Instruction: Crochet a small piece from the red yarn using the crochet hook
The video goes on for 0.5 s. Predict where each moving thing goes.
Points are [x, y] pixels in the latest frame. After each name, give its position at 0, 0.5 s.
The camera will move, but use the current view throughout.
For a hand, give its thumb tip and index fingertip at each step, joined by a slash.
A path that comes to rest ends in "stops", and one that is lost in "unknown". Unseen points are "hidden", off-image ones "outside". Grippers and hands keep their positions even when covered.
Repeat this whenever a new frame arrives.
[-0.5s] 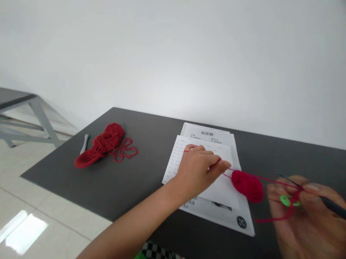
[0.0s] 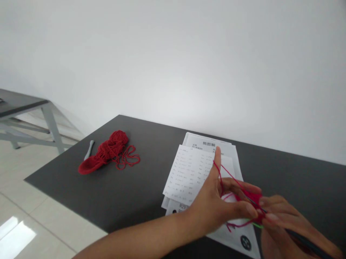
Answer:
dark-handled crochet hook: [297, 237] [318, 228]
small red crochet piece with green stitch marker: [259, 214] [280, 215]
left hand: [270, 220]/[217, 153] [219, 163]/[219, 203]
right hand: [261, 221]/[266, 224] [286, 214]/[293, 214]

